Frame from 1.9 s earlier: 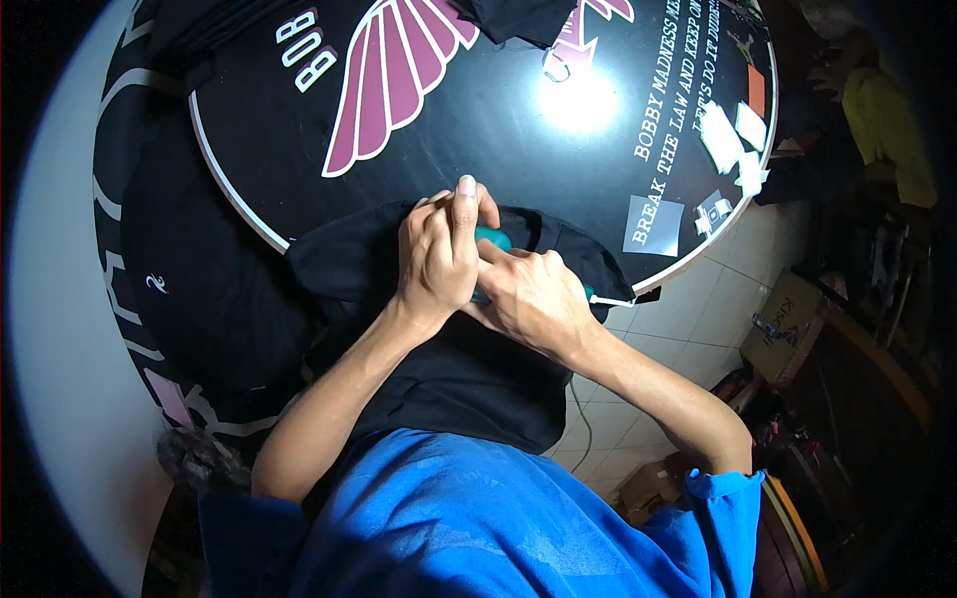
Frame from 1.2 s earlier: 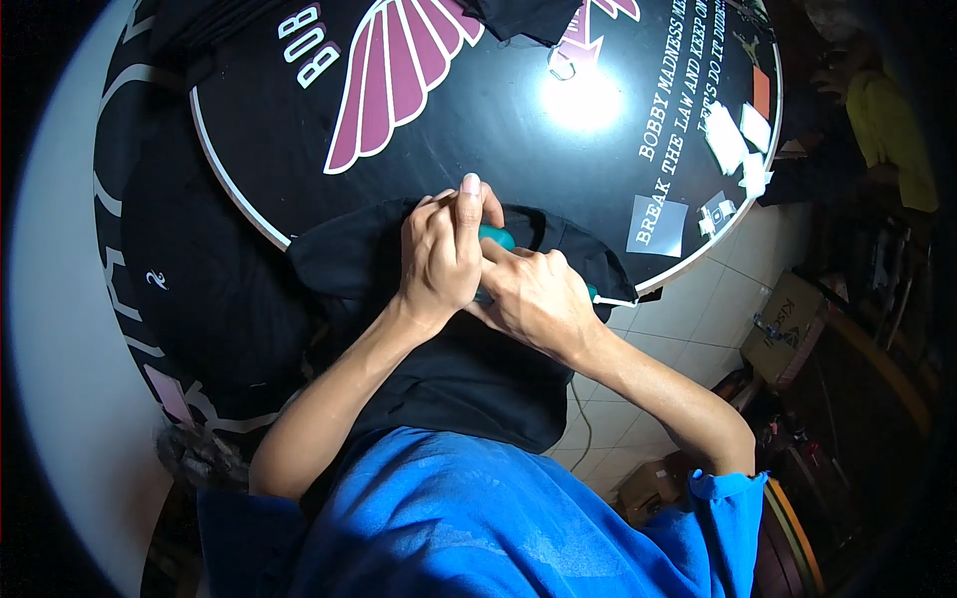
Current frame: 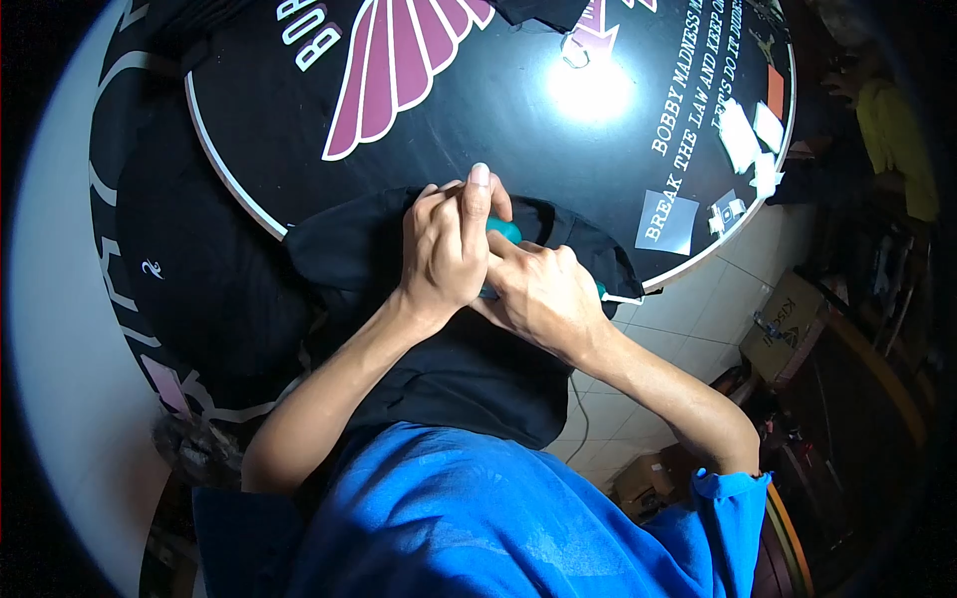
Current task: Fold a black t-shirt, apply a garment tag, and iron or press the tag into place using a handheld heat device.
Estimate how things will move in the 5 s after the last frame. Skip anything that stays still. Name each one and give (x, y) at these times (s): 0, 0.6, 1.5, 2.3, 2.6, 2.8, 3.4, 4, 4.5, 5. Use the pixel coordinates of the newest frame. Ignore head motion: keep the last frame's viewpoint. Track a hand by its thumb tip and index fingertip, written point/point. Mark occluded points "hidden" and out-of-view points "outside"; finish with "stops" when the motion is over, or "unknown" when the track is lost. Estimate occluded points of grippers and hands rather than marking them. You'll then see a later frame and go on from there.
green handheld iron: (511, 251) (523, 254) (537, 245) (522, 250) (524, 248) (523, 245) (505, 225) (510, 182) stops
left hand: (483, 208)/(490, 160) (491, 196)/(498, 195) (509, 208)/(502, 161) (496, 184)/(500, 218) (499, 199)/(503, 178) (498, 182)/(503, 213) (487, 156)/(496, 199) (486, 136)/(497, 169) stops
right hand: (465, 294)/(481, 252) (472, 294)/(492, 262) (491, 295)/(504, 262) (481, 293)/(501, 259) (482, 292)/(499, 256) (481, 290)/(498, 254) (470, 271)/(494, 235) (472, 244)/(498, 208) stops

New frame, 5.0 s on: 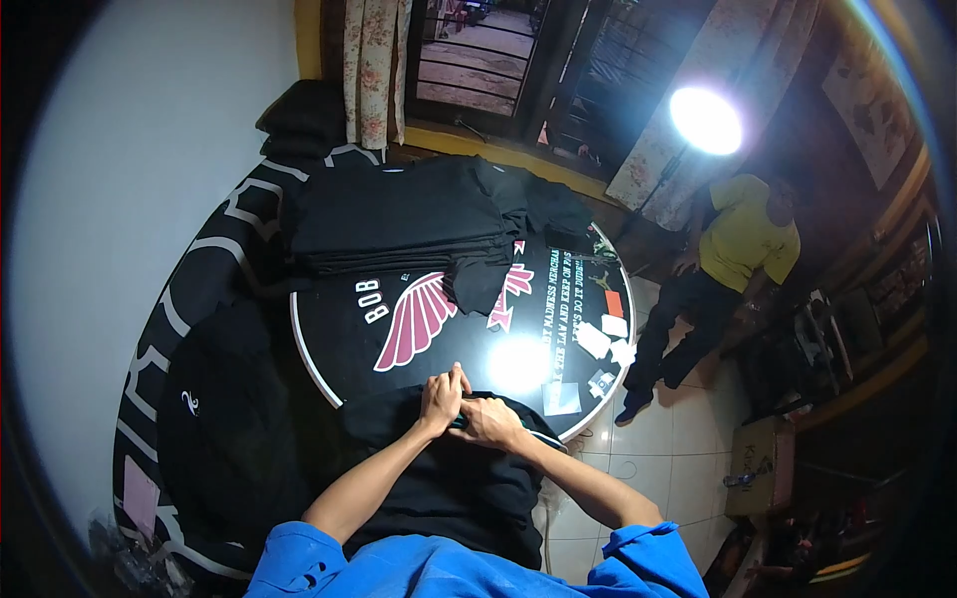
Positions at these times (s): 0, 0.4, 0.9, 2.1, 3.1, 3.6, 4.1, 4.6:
green handheld iron: (471, 411) (469, 415) (468, 415) (496, 389) (562, 353) stops
black t-shirt with neck label: (452, 477) (452, 477) (452, 477) (452, 477) (452, 477) (440, 483) (447, 479) (433, 454)
left hand: (457, 364)/(464, 391) (458, 375)/(461, 379) (453, 361)/(460, 394) (382, 375)/(401, 393) (351, 493)/(336, 497) (346, 505)/(344, 503) (327, 517)/(327, 516) (247, 448)/(237, 443)
right hand: (450, 432)/(462, 412) (449, 434)/(462, 416) (448, 437)/(460, 415) (484, 410)/(505, 374) (552, 372)/(570, 349) (528, 524)/(533, 518) (568, 529)/(571, 536) (670, 468)/(678, 460)

